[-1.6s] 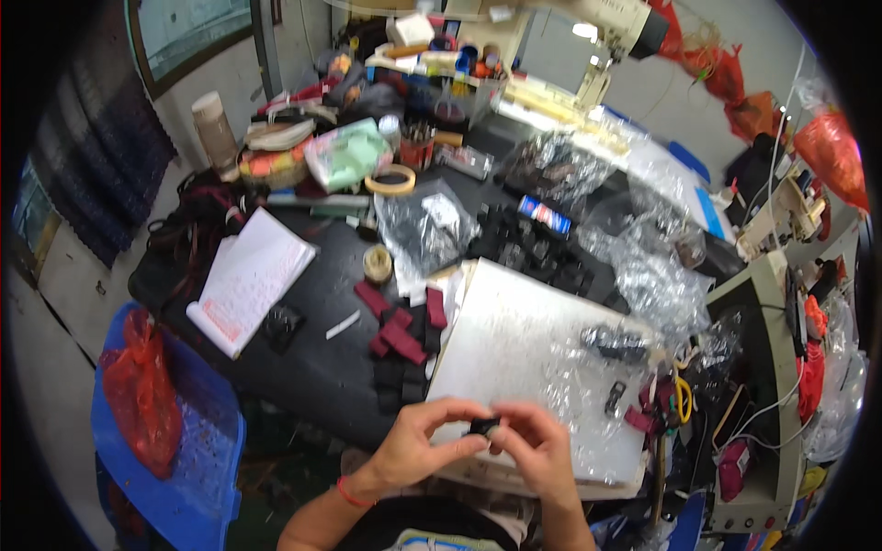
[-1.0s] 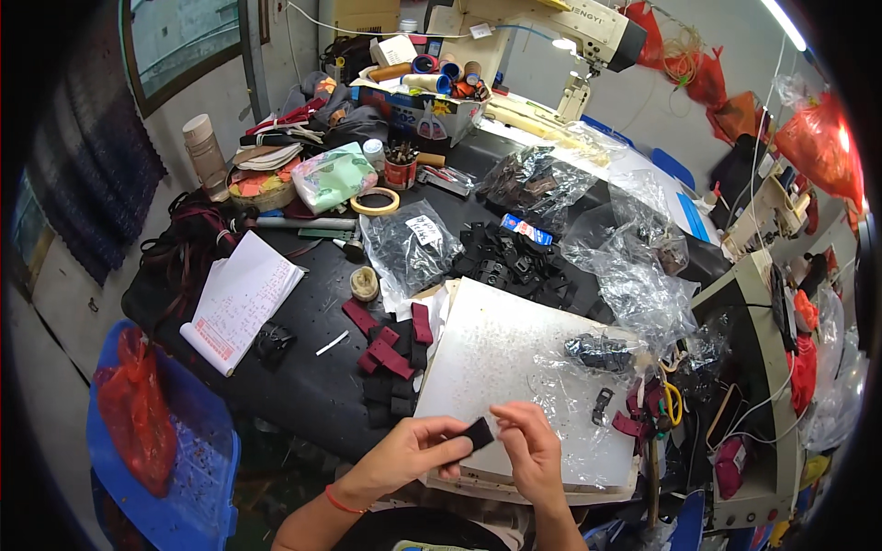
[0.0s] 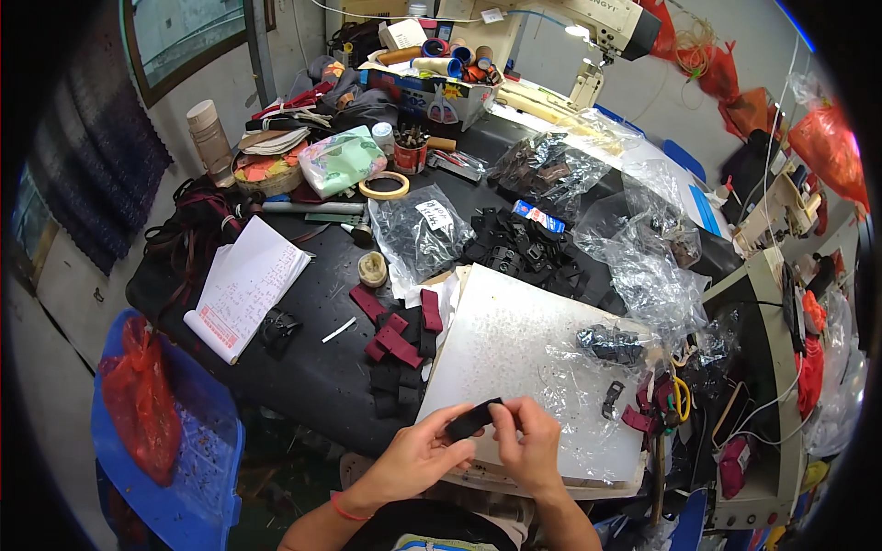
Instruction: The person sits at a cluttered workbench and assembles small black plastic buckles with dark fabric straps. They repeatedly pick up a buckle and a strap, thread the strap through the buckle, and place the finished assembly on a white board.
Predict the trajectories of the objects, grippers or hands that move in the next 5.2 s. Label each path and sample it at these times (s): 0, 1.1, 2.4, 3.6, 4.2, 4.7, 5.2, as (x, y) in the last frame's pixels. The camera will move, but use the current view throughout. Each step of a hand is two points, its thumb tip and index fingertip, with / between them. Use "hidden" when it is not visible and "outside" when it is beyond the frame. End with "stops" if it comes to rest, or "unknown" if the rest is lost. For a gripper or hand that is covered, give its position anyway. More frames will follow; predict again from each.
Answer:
clear plastic bag: (584, 380) (584, 380) (599, 373) (762, 311) (699, 348) stops
bunch of black plastic buckles: (611, 344) (611, 344) (609, 346) (561, 377) (555, 372) stops
black plastic buckle: hidden hidden hidden hidden (582, 415) (481, 438) (487, 409)
left hand: (464, 439)/(471, 412) (457, 436)/(465, 414) (565, 427)/(590, 396) (532, 422)/(556, 371) (539, 452)/(548, 400) (481, 419)/(470, 448) (492, 414)/(501, 407)
right hand: (491, 410)/(496, 415) (498, 407)/(482, 429) (659, 323)/(670, 317) (776, 305)/(799, 307) (605, 412)/(603, 401) (498, 452)/(509, 433) (486, 450)/(496, 435)

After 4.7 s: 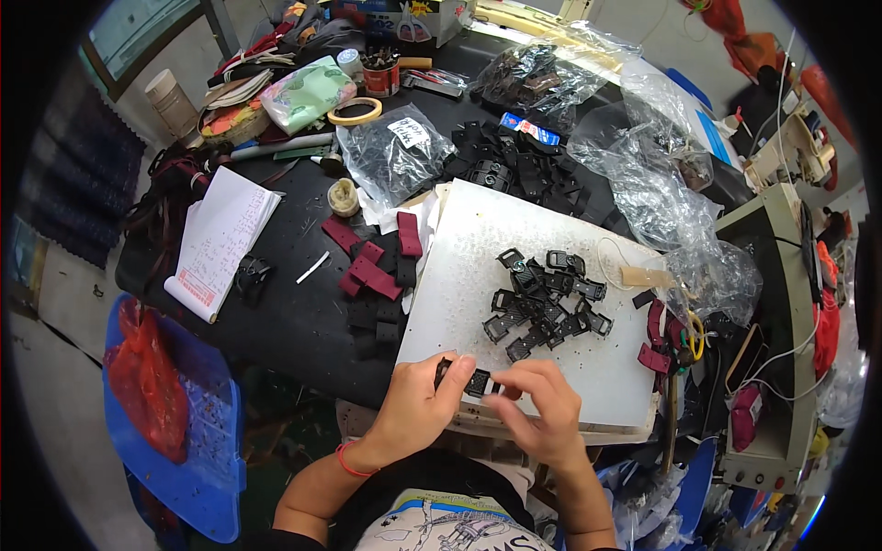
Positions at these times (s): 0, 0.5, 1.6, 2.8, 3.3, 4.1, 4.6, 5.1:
black plastic buckle: (469, 379) (473, 344) (444, 401) (482, 352) (492, 332) (472, 382) (473, 391) hidden
black fabric strap: hidden hidden hidden (470, 352) (472, 356) (472, 365) (473, 371) (478, 373)
left hand: (467, 357)/(457, 390) (478, 351)/(490, 341) (394, 361)/(403, 349) (451, 356)/(460, 336) (469, 365)/(473, 337) (455, 374)/(472, 354) (455, 377)/(471, 363) (472, 394)/(477, 357)
right hand: (489, 394)/(499, 373) (475, 393)/(485, 375) (474, 410)/(473, 389) (481, 361)/(482, 347) (485, 361)/(512, 324) (477, 389)/(489, 373) (487, 383)/(487, 371) (489, 369)/(491, 359)

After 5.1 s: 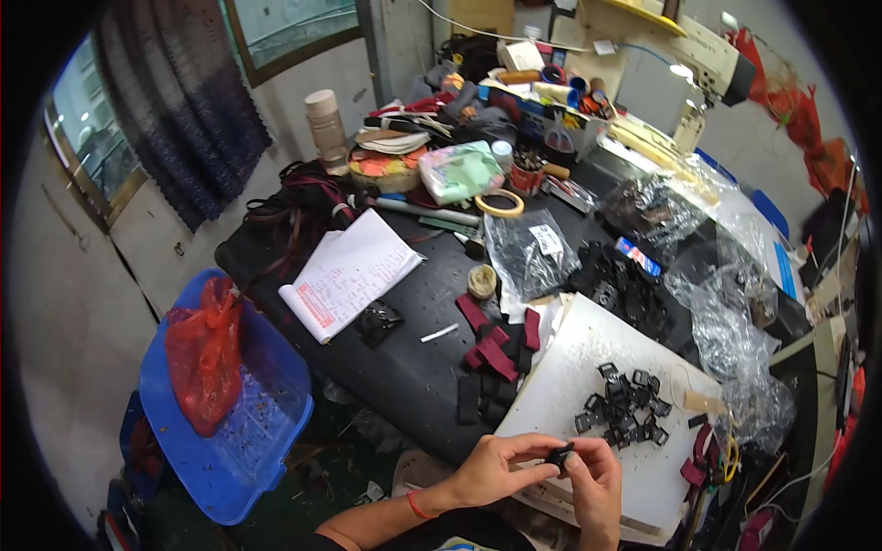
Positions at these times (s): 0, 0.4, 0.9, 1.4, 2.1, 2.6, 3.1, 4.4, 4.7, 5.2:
black fabric strap: (560, 456) (579, 443) (578, 432) (578, 441) (574, 439) (554, 449) (630, 356) hidden hidden hidden
black plastic buckle: hidden hidden hidden hidden hidden hidden hidden (536, 451) (569, 429) (543, 462)
left hand: (551, 472)/(563, 444) (571, 456)/(580, 431) (569, 444)/(577, 431) (578, 451)/(578, 447) (563, 446)/(571, 427) (543, 451)/(554, 435) (541, 430)/(545, 402) (547, 437)/(543, 455) (559, 437)/(564, 439) (536, 449)/(527, 455)
right hand: (570, 455)/(572, 448) (585, 449)/(589, 439) (592, 440)/(592, 428) (587, 440)/(586, 441) (586, 434)/(585, 433) (576, 449)/(581, 461) (626, 379)/(637, 383) (554, 472)/(563, 452) (552, 461)/(565, 452) (546, 471)/(557, 453)

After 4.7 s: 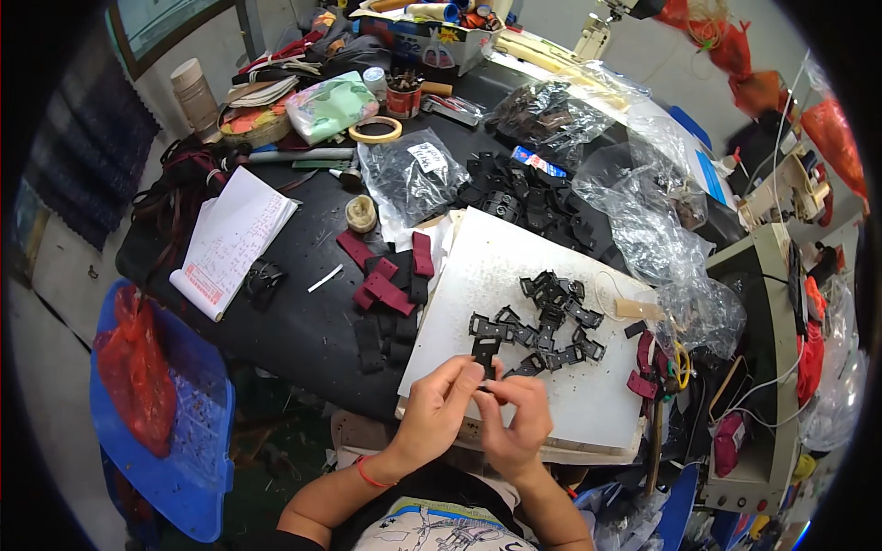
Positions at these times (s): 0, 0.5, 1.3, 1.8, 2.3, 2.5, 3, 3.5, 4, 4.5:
black plastic buckle: (485, 357) (465, 399) (499, 354) (464, 398) (468, 387) (470, 383) (467, 397) (470, 397) (471, 407) hidden
black fabric strap: (368, 344) (368, 344) (404, 346) (433, 348) (468, 370) (468, 377) (497, 381) (476, 382) (486, 402) (475, 392)
left hand: (476, 368)/(484, 368) (453, 385)/(446, 393) (372, 338)/(358, 321) (445, 362)/(426, 349) (447, 374)/(459, 360) (454, 386)/(463, 366) (463, 410)/(473, 377) (469, 412)/(478, 370) (468, 398)/(474, 359) (479, 400)/(484, 391)
right hand: (475, 396)/(487, 384) (472, 408)/(477, 387) (477, 391)/(490, 373) (464, 405)/(471, 391) (473, 392)/(486, 375) (468, 394)/(480, 373) (492, 395)/(514, 372) (477, 403)/(490, 384) (486, 411)/(491, 388) (494, 395)/(493, 381)

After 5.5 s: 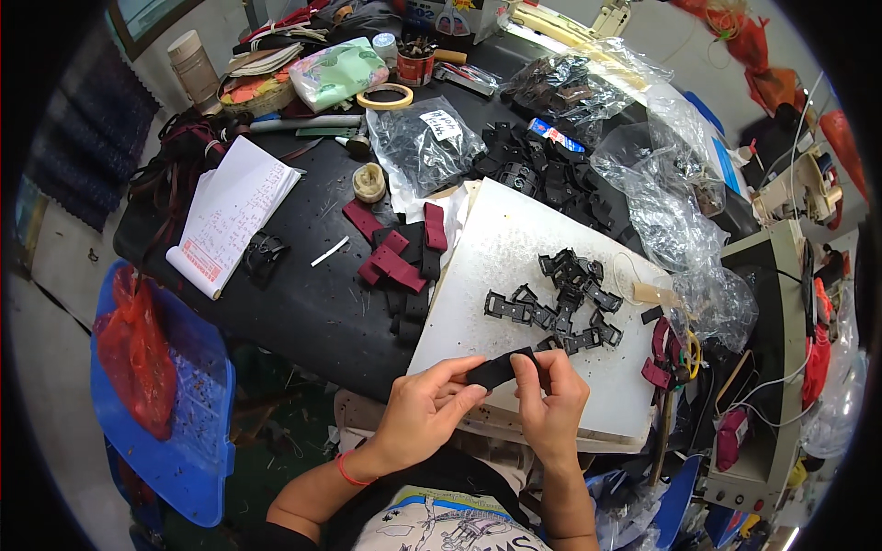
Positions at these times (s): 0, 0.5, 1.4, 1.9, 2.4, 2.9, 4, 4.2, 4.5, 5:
black fabric strap: (499, 368) (493, 374) (504, 338) (500, 313) hidden hidden hidden hidden hidden hidden
black plastic buckle: hidden hidden hidden hidden (465, 341) (485, 340) (521, 337) (512, 346) (487, 378) (493, 366)
black fabric strap: hidden hidden hidden hidden hidden hidden (412, 286) (377, 253) (467, 328) (492, 355)
left hand: (478, 389)/(480, 360) (471, 379)/(484, 358) (481, 335)/(484, 318) (490, 320)/(484, 309) (466, 326)/(461, 356) (471, 347)/(479, 332) (409, 293)/(406, 282) (392, 263)/(375, 278) (459, 326)/(454, 317) (479, 361)/(487, 343)
right hand: (517, 361)/(526, 367) (505, 367)/(518, 376) (533, 320)/(545, 333) (515, 325)/(525, 308) (489, 363)/(503, 344) (492, 361)/(499, 346) (499, 374)/(514, 357) (498, 372)/(511, 354) (486, 382)/(494, 368) (491, 370)/(503, 351)

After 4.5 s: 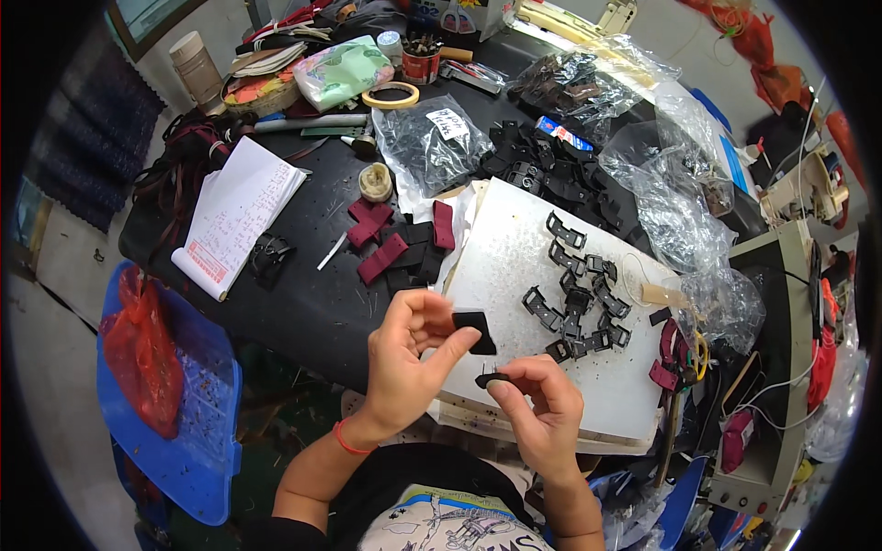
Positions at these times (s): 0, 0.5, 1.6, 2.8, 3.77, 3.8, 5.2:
black fabric strap: (474, 331) (499, 358) (495, 371) (487, 368) (489, 374) (489, 374) (469, 369)
left hand: (466, 329)/(461, 320) (485, 364)/(494, 346) (481, 369)/(494, 357) (468, 361)/(487, 353) (491, 382)/(493, 368) (491, 382)/(493, 371) (461, 378)/(474, 345)
right hand: (493, 385)/(501, 370) (498, 373)/(510, 354) (497, 390)/(508, 381) (490, 389)/(502, 379) (510, 377)/(510, 361) (510, 376)/(511, 362) (487, 360)/(499, 367)

